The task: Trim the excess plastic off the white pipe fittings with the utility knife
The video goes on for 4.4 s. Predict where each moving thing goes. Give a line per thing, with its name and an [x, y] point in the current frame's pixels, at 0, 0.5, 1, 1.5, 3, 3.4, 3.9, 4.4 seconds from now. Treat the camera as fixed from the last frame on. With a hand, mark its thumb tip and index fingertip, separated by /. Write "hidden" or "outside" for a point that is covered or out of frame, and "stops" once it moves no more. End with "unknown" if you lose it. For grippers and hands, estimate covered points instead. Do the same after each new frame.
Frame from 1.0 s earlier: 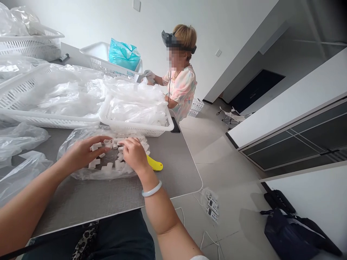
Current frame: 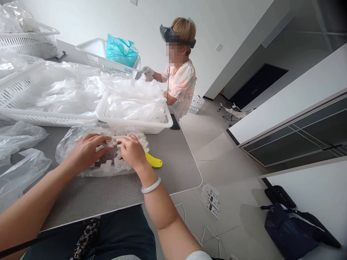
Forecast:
white plastic pipe fitting: [111, 143] [110, 141] [112, 143] [110, 143] [108, 139] [120, 145] [117, 145] [104, 139]
left hand: [110, 147]/[112, 142] [110, 146]/[112, 140] [111, 146]/[113, 142] [110, 148]/[112, 143] [105, 144]/[111, 136] [108, 150]/[118, 145] [109, 148]/[120, 145] [94, 137]/[110, 128]
right hand: [123, 144]/[113, 144] [122, 143]/[114, 135] [123, 144]/[113, 143] [126, 145]/[116, 149] [125, 146]/[115, 149] [114, 158]/[105, 166] [119, 142]/[116, 145] [120, 154]/[110, 160]

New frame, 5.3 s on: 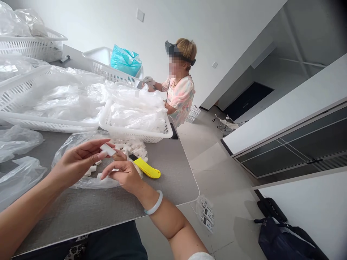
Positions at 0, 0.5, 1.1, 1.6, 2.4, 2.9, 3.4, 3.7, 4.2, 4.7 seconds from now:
white plastic pipe fitting: [108, 149] [107, 149] [102, 145] [110, 151] [110, 152] [110, 154] [109, 151] [111, 155] [110, 157] [111, 153]
left hand: [102, 152]/[112, 140] [100, 152]/[108, 144] [99, 147]/[103, 141] [109, 153]/[112, 147] [107, 149]/[114, 146] [110, 150]/[109, 152] [106, 152]/[108, 150] [107, 157]/[111, 155] [105, 157]/[110, 156] [103, 159]/[108, 143]
right hand: [101, 172]/[97, 181] [117, 164]/[108, 169] [118, 161]/[106, 168] [110, 169]/[100, 176] [112, 155]/[112, 156] [111, 167]/[104, 170] [121, 154]/[115, 156] [112, 158]/[109, 152] [108, 159]/[107, 153] [112, 157]/[113, 152]

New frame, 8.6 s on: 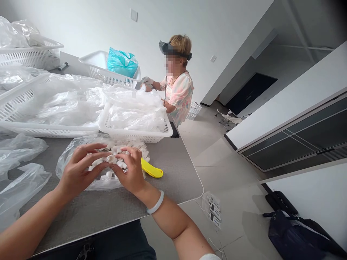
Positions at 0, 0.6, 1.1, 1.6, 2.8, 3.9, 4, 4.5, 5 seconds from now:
white plastic pipe fitting: [111, 159] [111, 159] [109, 159] [111, 158] [109, 156] [106, 155] [106, 155] [110, 157] [101, 149]
left hand: [106, 158]/[111, 156] [105, 159]/[111, 155] [101, 156]/[109, 149] [108, 161]/[111, 157] [106, 159]/[109, 155] [104, 158]/[106, 154] [103, 158]/[107, 155] [104, 158]/[109, 157] [101, 152]/[106, 145]
right hand: [106, 164]/[111, 157] [108, 163]/[113, 157] [111, 162]/[112, 157] [112, 161]/[112, 155] [114, 160]/[115, 153] [117, 166]/[108, 172] [116, 167]/[108, 173] [114, 166]/[108, 172] [136, 151]/[131, 152]

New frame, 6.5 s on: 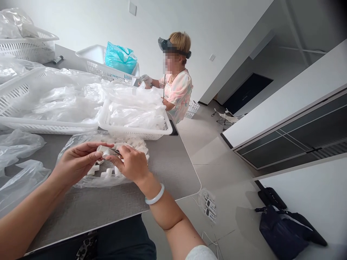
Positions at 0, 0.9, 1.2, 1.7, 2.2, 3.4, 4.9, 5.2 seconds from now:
left hand: [104, 152]/[108, 146] [105, 153]/[108, 148] [108, 155]/[112, 150] [107, 157]/[115, 150] [108, 157]/[114, 150] [105, 154]/[111, 150] [102, 152]/[109, 149] [105, 154]/[111, 147]
right hand: [100, 159]/[116, 158] [105, 159]/[115, 166] [109, 154]/[117, 158] [102, 158]/[120, 161] [101, 160]/[120, 160] [109, 154]/[121, 163] [106, 156]/[120, 162] [105, 157]/[120, 162]

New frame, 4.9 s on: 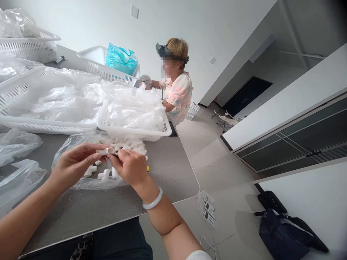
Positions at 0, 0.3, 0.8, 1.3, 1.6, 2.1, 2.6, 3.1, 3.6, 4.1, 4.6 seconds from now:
left hand: [99, 153]/[107, 150] [102, 155]/[109, 148] [102, 156]/[110, 148] [105, 156]/[110, 149] [101, 152]/[110, 154] [101, 154]/[111, 155] [101, 155]/[110, 153] [100, 154]/[110, 152] [102, 153]/[113, 156] [103, 157]/[112, 152] [102, 155]/[110, 152]
right hand: [104, 157]/[118, 163] [102, 158]/[118, 163] [109, 155]/[118, 162] [109, 153]/[120, 160] [105, 156]/[118, 159] [100, 161]/[119, 162] [99, 161]/[119, 161] [100, 161]/[119, 163] [99, 160]/[119, 162] [98, 161]/[121, 162] [101, 159]/[118, 160]

